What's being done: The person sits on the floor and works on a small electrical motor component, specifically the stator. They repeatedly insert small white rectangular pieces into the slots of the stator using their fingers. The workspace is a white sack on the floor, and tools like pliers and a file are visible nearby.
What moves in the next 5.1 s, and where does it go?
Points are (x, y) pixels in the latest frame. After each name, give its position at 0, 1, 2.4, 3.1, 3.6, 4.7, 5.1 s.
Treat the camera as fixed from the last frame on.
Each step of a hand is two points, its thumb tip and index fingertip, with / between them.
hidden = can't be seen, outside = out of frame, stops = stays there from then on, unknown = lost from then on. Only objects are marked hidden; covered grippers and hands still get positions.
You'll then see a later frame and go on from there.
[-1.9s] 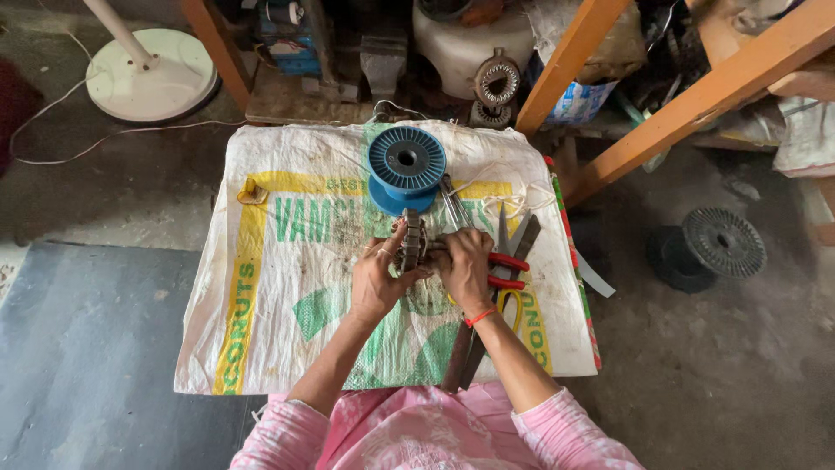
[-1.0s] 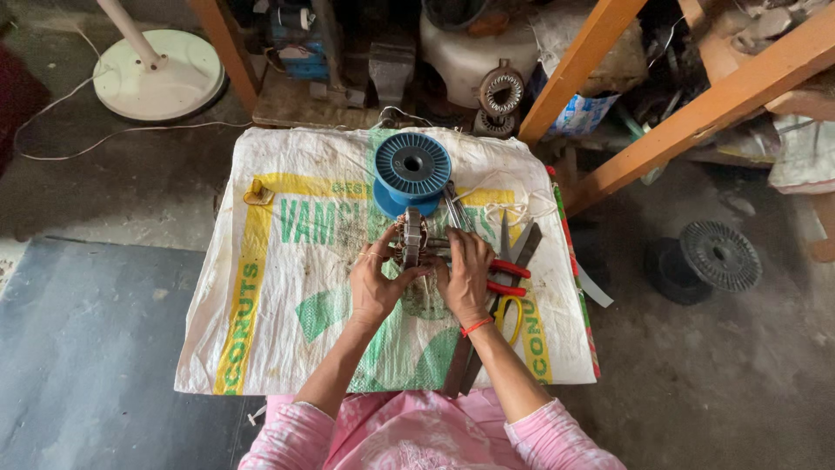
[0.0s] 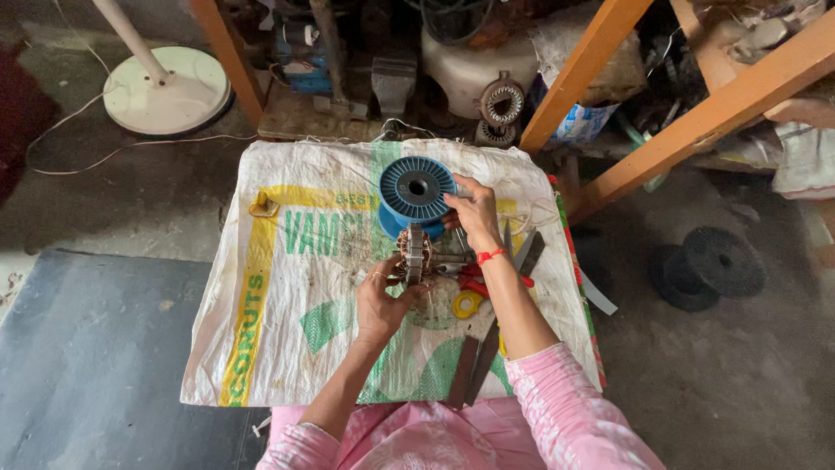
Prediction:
small white insulation piece: hidden hidden (365, 278) (373, 287) (370, 287) (402, 285) (412, 285)
left hand: (425, 288)/(399, 255) (370, 268)/(362, 254) (361, 281)/(364, 267) (362, 287)/(368, 273) (365, 287)/(369, 275) (397, 287)/(398, 287) (407, 289)/(406, 289)
right hand: (446, 197)/(452, 176) (435, 292)/(437, 291) (439, 293)/(442, 291) (376, 295)/(380, 282) (373, 292)/(376, 290) (405, 297)/(404, 284) (414, 305)/(415, 280)

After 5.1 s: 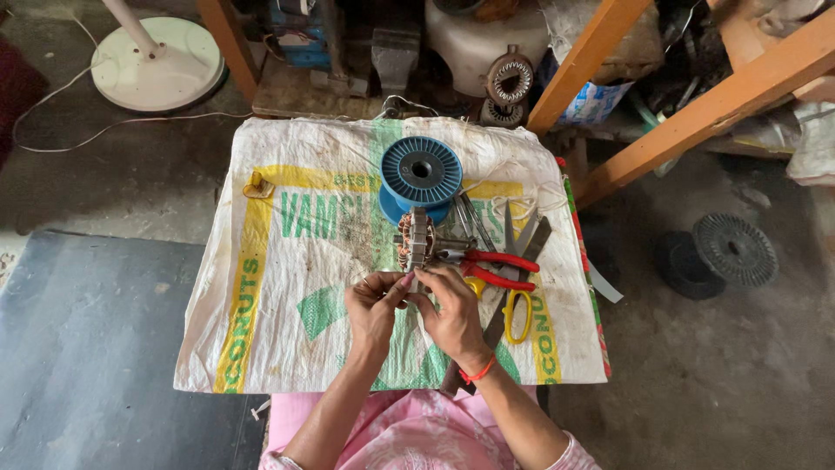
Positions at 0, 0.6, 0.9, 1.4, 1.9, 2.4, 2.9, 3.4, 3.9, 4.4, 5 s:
small white insulation piece: (414, 273) (418, 285) (416, 279) (418, 273) (428, 233) (424, 234) (425, 234) hidden hidden hidden hidden
left hand: (408, 277)/(407, 277) (411, 284)/(412, 281) (409, 276)/(409, 273) (413, 273)/(414, 273) (438, 277)/(379, 223) (432, 263)/(396, 223) (430, 266)/(399, 229) stops
right hand: (415, 293)/(417, 268) (415, 295)/(413, 290) (411, 293)/(410, 284) (417, 285)/(416, 280) (435, 236)/(436, 230) (431, 236)/(430, 231) (428, 234)/(431, 230) (429, 233)/(427, 232) (432, 232)/(433, 234) (432, 234)/(430, 229) (431, 235)/(434, 237)

